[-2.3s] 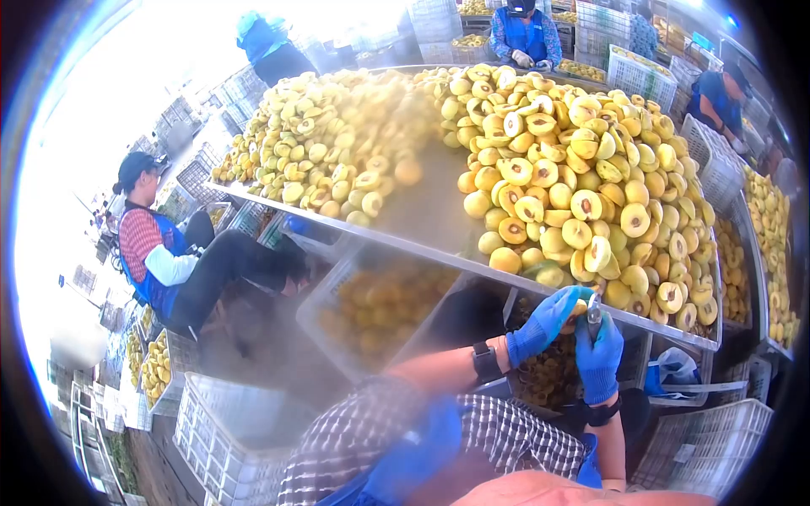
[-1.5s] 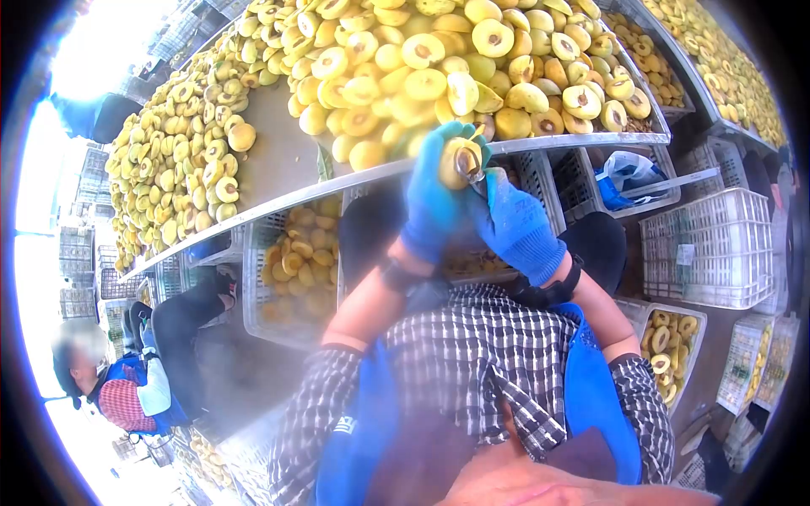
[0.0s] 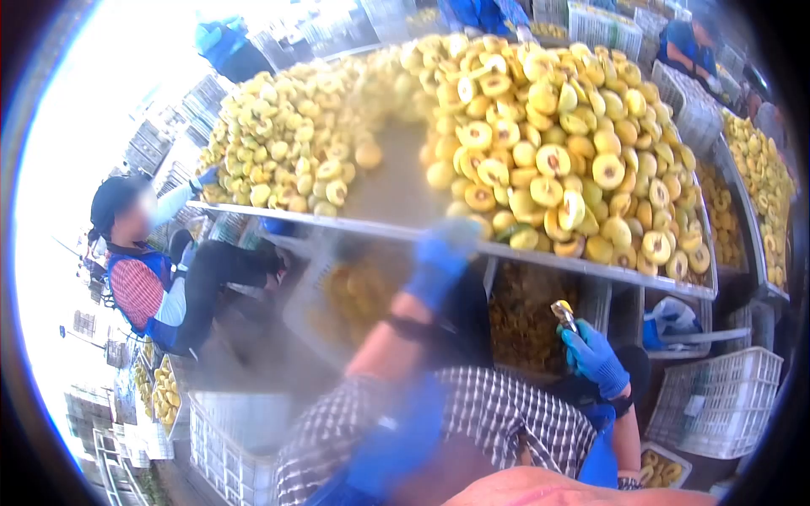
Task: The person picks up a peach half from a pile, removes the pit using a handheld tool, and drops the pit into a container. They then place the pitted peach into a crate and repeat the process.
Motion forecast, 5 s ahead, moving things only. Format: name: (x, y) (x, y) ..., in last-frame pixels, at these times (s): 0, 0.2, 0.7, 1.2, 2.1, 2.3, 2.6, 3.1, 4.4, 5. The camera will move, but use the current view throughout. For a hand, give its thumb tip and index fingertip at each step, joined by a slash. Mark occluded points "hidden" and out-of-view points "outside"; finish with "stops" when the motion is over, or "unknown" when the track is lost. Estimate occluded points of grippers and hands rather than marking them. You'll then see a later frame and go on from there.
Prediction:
metal pitting tool: (567, 320) (569, 332) (562, 312) (565, 302) (540, 290) (549, 286) (551, 297) (549, 298) (580, 312) (563, 275)
yellow peach half: (459, 213) (459, 213) (450, 199) (440, 183) (535, 264) (539, 266) (544, 277) (547, 280) hidden hidden
orange-yellow peach half: (476, 228) (476, 228) (476, 228) (476, 228) (476, 228) (476, 228) (476, 228) (476, 228) (479, 207) (543, 261)
left hand: (469, 238)/(471, 233) (386, 220)/(375, 208) (479, 209)/(464, 187) (421, 176)/(435, 169) (532, 220)/(554, 249) (520, 218)/(558, 240) (547, 236)/(563, 259) (547, 231)/(565, 264) (484, 218)/(488, 192) (557, 258)/(556, 235)
right hand: (570, 334)/(563, 332) (573, 348)/(571, 321) (567, 331)/(564, 306) (566, 321)/(572, 297) (540, 313)/(548, 292) (544, 309)/(554, 297) (546, 312)/(557, 298) (540, 315)/(539, 309) (580, 328)/(590, 311) (556, 295)/(573, 266)

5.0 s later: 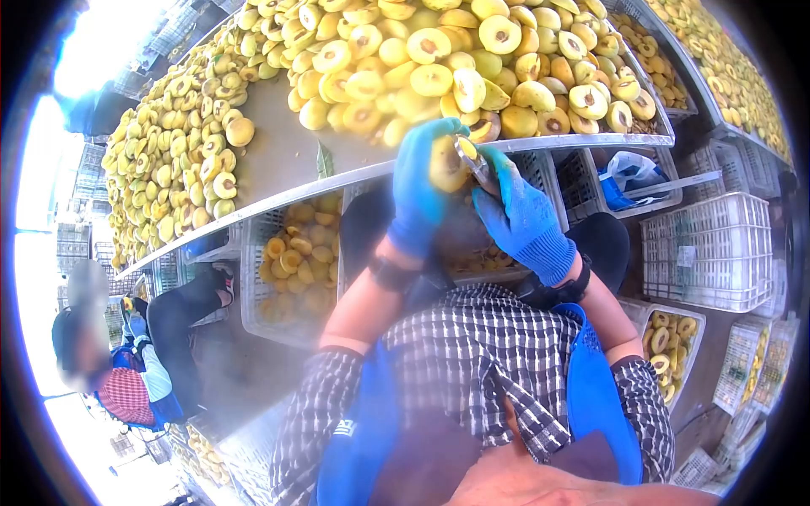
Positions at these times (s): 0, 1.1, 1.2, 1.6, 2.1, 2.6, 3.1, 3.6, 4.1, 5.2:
metal pitting tool: (480, 170) (490, 176) (498, 168) (499, 159) (496, 169) (493, 177) (474, 193) (484, 187) (486, 197) (506, 208)
orange-yellow peach half: (449, 162) (458, 179) (465, 180) (465, 175) (461, 176) (457, 170) (457, 171) (462, 170) (479, 173) hidden
left hand: (463, 152)/(451, 125) (472, 170)/(464, 149) (482, 177)/(475, 154) (474, 168)/(471, 150) (444, 148)/(456, 138) (463, 154)/(456, 138) (462, 159)/(453, 140) (472, 157)/(471, 141) (473, 147)/(489, 150) (352, 143)/(349, 124)
right hand: (481, 196)/(489, 154) (489, 200)/(496, 178) (486, 191)/(494, 168) (491, 179)/(486, 175) (632, 84)/(621, 93) (502, 197)/(505, 185) (468, 219)/(472, 198) (487, 213)/(487, 187) (485, 213)/(477, 216) (520, 222)/(511, 200)

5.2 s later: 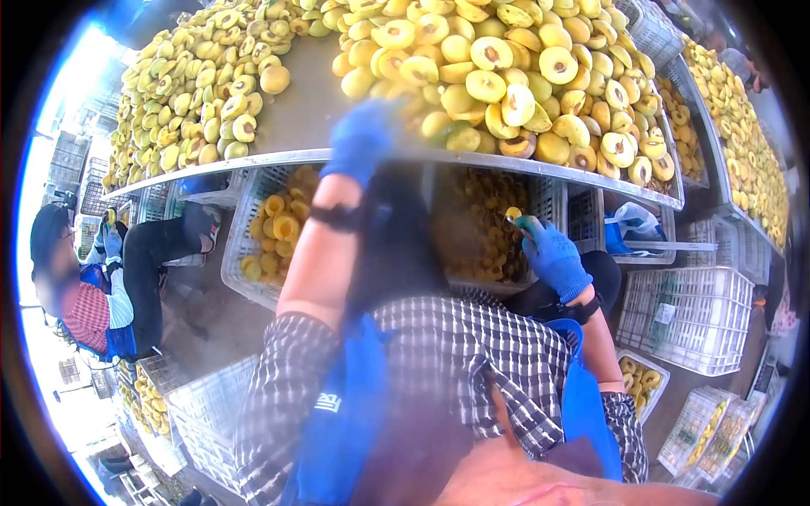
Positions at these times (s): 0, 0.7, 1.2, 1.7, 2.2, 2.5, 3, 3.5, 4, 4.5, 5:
metal pitting tool: (520, 224) (523, 178) (500, 186) (507, 211) (538, 227) (523, 220) (525, 197) (506, 187) (498, 191) (522, 208) (521, 224)
yellow peach half: hidden (463, 131) (499, 155) (508, 192) (379, 137) hidden hidden hidden hidden hidden hidden
greenish-yellow peach half: (437, 126) (437, 126) (437, 126) (437, 126) (437, 126) (464, 133) (462, 123) (491, 163) (493, 162) (509, 172) hidden
left hand: (395, 121)/(397, 102) (454, 118)/(469, 107) (494, 140)/(503, 133) (519, 155)/(529, 186) (396, 128)/(386, 123) (473, 139)/(443, 131) (461, 139)/(467, 94) (489, 137)/(506, 135) (494, 133)/(510, 142) (503, 140)/(519, 143) (379, 118)/(358, 94)
right hand: (529, 241)/(527, 218) (519, 205)/(526, 178) (499, 210)/(509, 187) (511, 227)/(495, 229) (537, 244)/(545, 230) (527, 240)/(534, 224) (523, 223)/(526, 200) (500, 212)/(513, 187) (495, 215)/(498, 188) (534, 221)/(516, 234) (522, 246)/(527, 230)

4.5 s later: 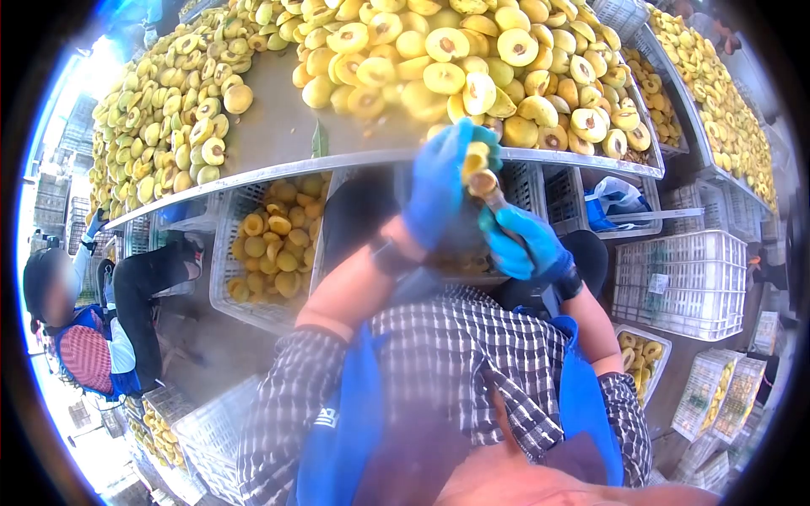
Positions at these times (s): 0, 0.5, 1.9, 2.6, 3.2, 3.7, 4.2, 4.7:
metal pitting tool: (492, 197) (495, 213) (459, 185) (470, 186) (475, 183) (470, 181) (489, 208) (491, 225)
yellow peach half: hidden hidden (444, 160) (453, 153) (473, 164) (475, 161) (419, 138) hidden
yellow peach half: (319, 92) (319, 92) (319, 92) (319, 92) (319, 92) (319, 92) (319, 92) (301, 76)
left hand: (463, 130)/(481, 131) (339, 125)/(316, 103) (447, 140)/(460, 137) (453, 136)/(462, 126) (464, 127)/(482, 138) (448, 118)/(482, 134) (391, 109)/(416, 108) (325, 90)/(305, 72)
right hand: (506, 209)/(489, 225) (499, 235)/(503, 218) (455, 207)/(468, 185) (467, 206)/(465, 190) (470, 197)/(462, 207) (467, 206)/(455, 187) (500, 229)/(498, 211) (504, 242)/(498, 214)

